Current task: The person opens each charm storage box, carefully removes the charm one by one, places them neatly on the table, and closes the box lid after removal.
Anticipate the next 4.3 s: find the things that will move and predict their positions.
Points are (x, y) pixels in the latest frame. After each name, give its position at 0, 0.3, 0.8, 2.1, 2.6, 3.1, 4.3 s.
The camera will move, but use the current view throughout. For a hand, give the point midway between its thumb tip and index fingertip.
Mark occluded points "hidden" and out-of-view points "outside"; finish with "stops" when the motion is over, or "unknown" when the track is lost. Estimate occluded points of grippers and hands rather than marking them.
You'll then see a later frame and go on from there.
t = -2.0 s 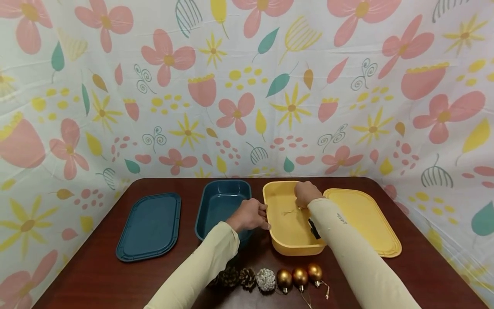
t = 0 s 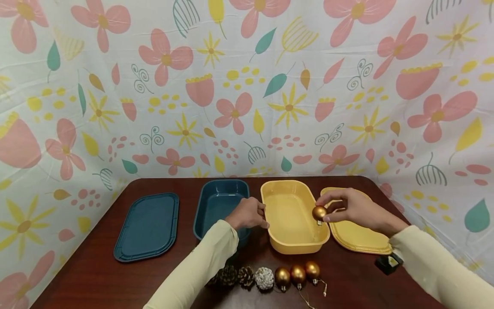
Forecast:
gold ball ornament: (319, 213) (331, 234) (332, 262) (326, 266) (327, 267) stops
left hand: (276, 217) (277, 218) (276, 217) (276, 217) (276, 217) (276, 216) (198, 203)
right hand: (326, 213) (339, 233) (341, 262) (333, 267) (334, 267) (333, 266) (305, 237)

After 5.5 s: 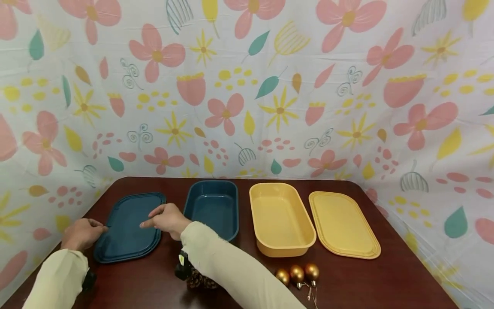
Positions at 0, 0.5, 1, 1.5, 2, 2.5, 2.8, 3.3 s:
dark blue box lid: (131, 227) (132, 225) (132, 225) (128, 226) (125, 211) (141, 187) (143, 174) (169, 161)
right hand: (151, 221) (151, 229) (151, 227) (151, 224) (161, 196) (186, 170) (192, 159) (210, 153)

